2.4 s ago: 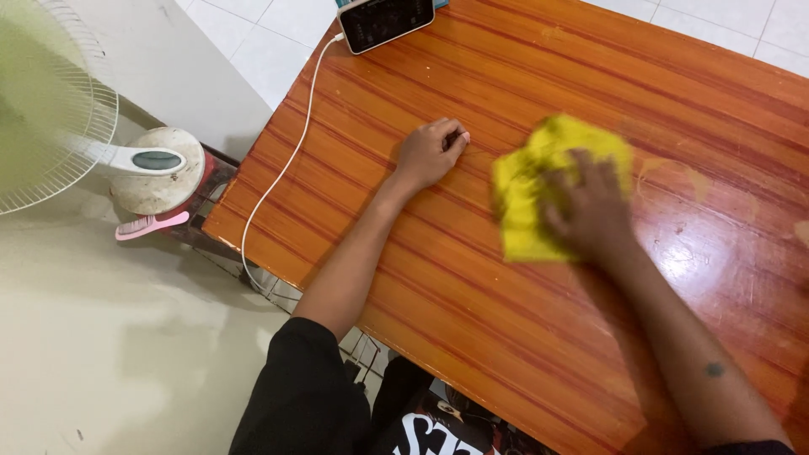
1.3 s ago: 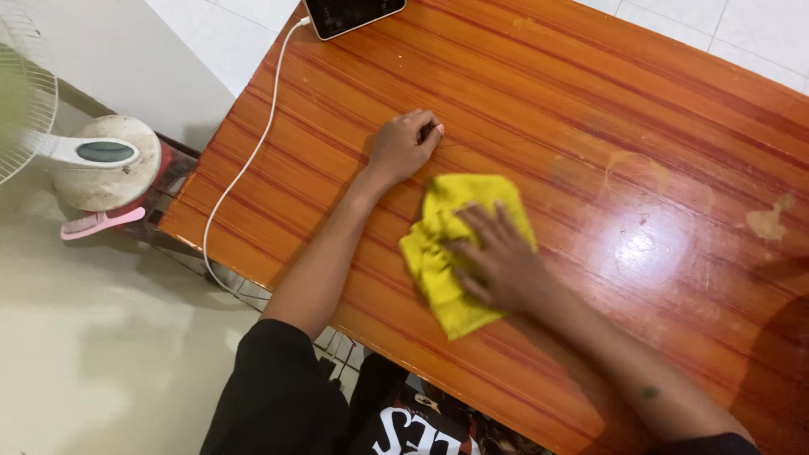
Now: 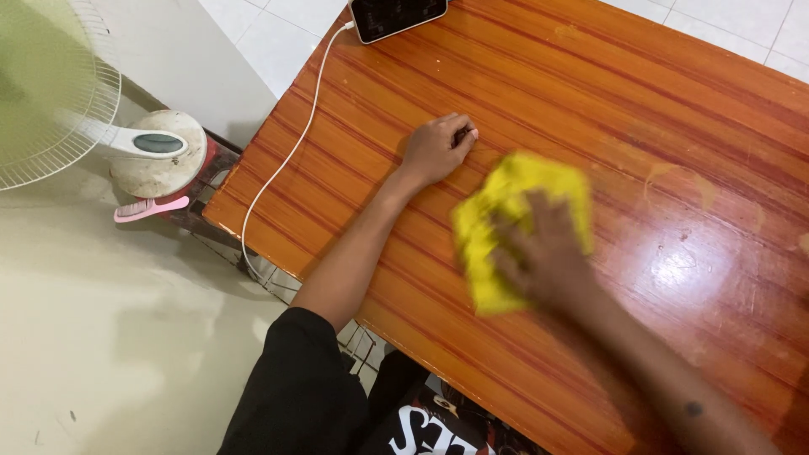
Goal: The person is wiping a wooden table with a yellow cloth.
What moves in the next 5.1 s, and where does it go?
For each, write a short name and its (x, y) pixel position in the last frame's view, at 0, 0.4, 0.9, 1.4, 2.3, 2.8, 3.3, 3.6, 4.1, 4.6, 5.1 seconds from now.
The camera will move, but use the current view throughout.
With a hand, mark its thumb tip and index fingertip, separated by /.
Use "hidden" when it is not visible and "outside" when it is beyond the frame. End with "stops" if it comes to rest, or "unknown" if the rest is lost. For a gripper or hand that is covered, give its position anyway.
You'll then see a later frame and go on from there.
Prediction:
yellow cloth: (522, 230) (548, 197) (459, 280) (600, 170) (598, 175) (516, 224) (471, 278) (537, 205) (485, 260) (570, 189) (474, 267)
right hand: (495, 258)/(491, 214) (524, 215)/(528, 172) (448, 310)/(435, 268) (571, 181)/(588, 148) (573, 188)/(584, 166) (505, 249)/(504, 208) (466, 305)/(465, 272) (519, 232)/(527, 196) (478, 283)/(479, 253) (543, 204)/(557, 178) (466, 288)/(459, 260)

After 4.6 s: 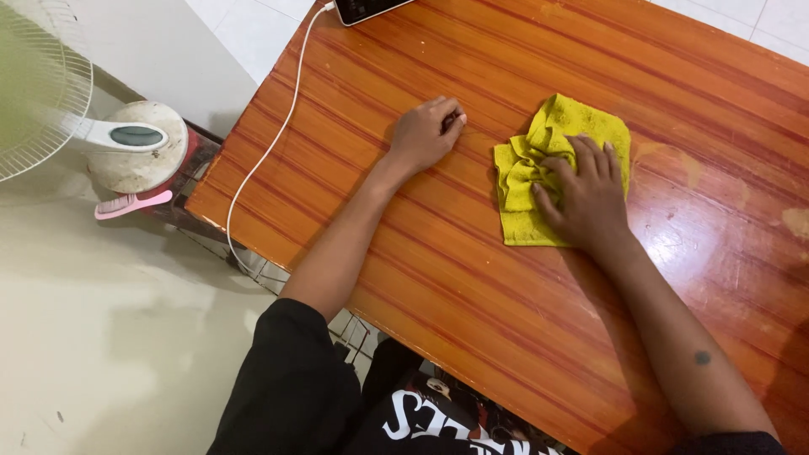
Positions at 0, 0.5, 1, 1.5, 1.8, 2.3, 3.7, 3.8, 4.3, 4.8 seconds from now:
yellow cloth: (561, 174) (465, 255) (489, 226) (537, 181) (479, 237) (569, 162) (534, 182) (589, 149) (448, 273) (567, 172)
right hand: (534, 190)/(548, 163) (458, 276)/(450, 248) (476, 245)/(479, 214) (514, 207)/(517, 173) (466, 261)/(462, 222) (543, 178)/(558, 149) (518, 207)/(522, 169) (556, 172)/(571, 139) (442, 297)/(427, 268) (544, 194)/(557, 160)

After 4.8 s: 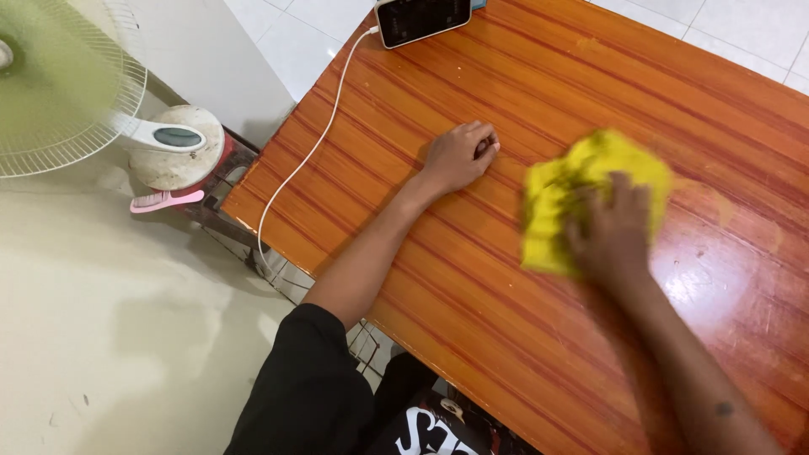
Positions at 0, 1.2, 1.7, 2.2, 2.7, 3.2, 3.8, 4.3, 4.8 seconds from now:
yellow cloth: (593, 202) (493, 271) (528, 241) (592, 191) (571, 214) (489, 141) (541, 227) (547, 235) (496, 163)
left hand: (496, 145)/(490, 149) (498, 146)/(490, 149) (497, 145)/(490, 148) (498, 146)/(489, 149) (561, 232)/(574, 174) (517, 164)/(506, 115) (562, 260)/(576, 202) (565, 269)/(575, 203) (528, 185)/(519, 129)
right hand: (568, 222)/(583, 190) (493, 296)/(480, 265) (516, 269)/(513, 228) (571, 207)/(586, 174) (643, 212)/(623, 189) (629, 180)/(629, 174) (626, 178)/(629, 173) (620, 179)/(623, 176) (614, 181)/(618, 178)

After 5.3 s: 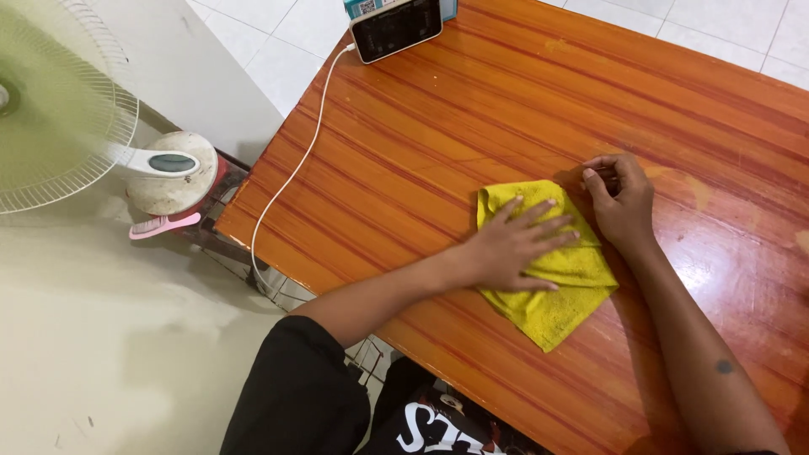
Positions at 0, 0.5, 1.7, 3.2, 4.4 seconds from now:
yellow cloth: (544, 259) (515, 210) (541, 269) (521, 221) (559, 309)
left hand: (559, 290)/(578, 231) (535, 237)/(539, 179) (550, 294)/(580, 245) (537, 242)/(541, 189) (563, 335)/(584, 280)
right hand: (588, 171)/(591, 167) (589, 171)/(590, 167) (636, 176)/(654, 130) (633, 175)/(645, 172) (637, 148)/(647, 187)

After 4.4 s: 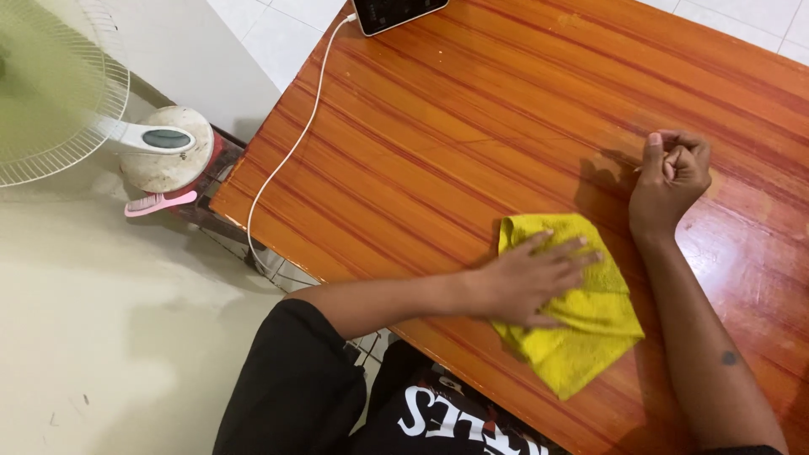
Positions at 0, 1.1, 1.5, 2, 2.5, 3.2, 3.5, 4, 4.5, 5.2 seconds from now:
yellow cloth: (565, 300) (547, 235) (500, 165) (547, 234) (541, 223) (551, 250) (511, 173) (554, 247) (497, 153) (561, 295)
left hand: (569, 325)/(593, 271) (552, 256)/(570, 200) (524, 181)/(509, 128) (554, 258)/(570, 202) (552, 247)/(564, 191) (565, 277)/(578, 214) (534, 192)/(528, 131) (562, 271)/(578, 210) (523, 177)/(519, 119) (565, 325)/(610, 282)
right hand: (656, 136)/(664, 177) (625, 146)/(640, 183) (616, 150)/(625, 175) (629, 143)/(627, 164) stops

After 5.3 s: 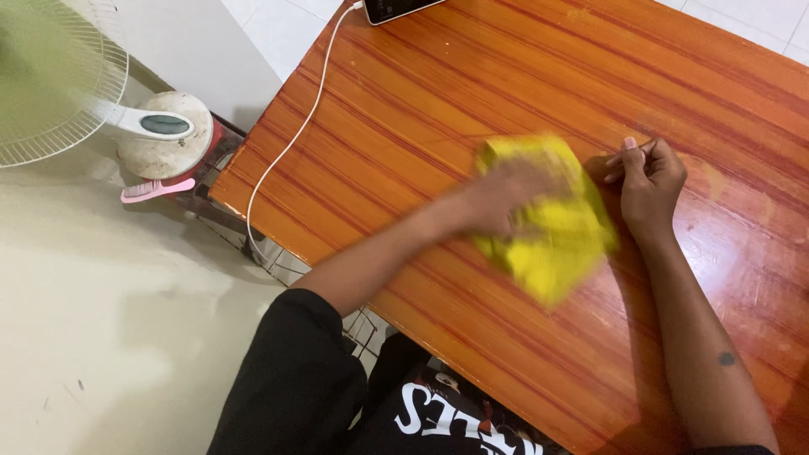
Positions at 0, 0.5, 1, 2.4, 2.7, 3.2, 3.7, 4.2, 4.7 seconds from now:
yellow cloth: (544, 217) (540, 220) (474, 251) (480, 251) (555, 342) (422, 132) (547, 355) (418, 128) (550, 362)
left hand: (549, 243)/(579, 195) (548, 248)/(564, 192) (474, 276)/(494, 230) (490, 279)/(498, 230) (549, 387)/(587, 346) (446, 151)/(439, 104) (533, 399)/(574, 359) (440, 153)/(434, 111) (533, 407)/(577, 369)
right hand: (629, 140)/(630, 161) (627, 142)/(628, 165) (628, 139)/(626, 164) (601, 155)/(615, 175) (597, 155)/(617, 176) (592, 159)/(612, 181) stops

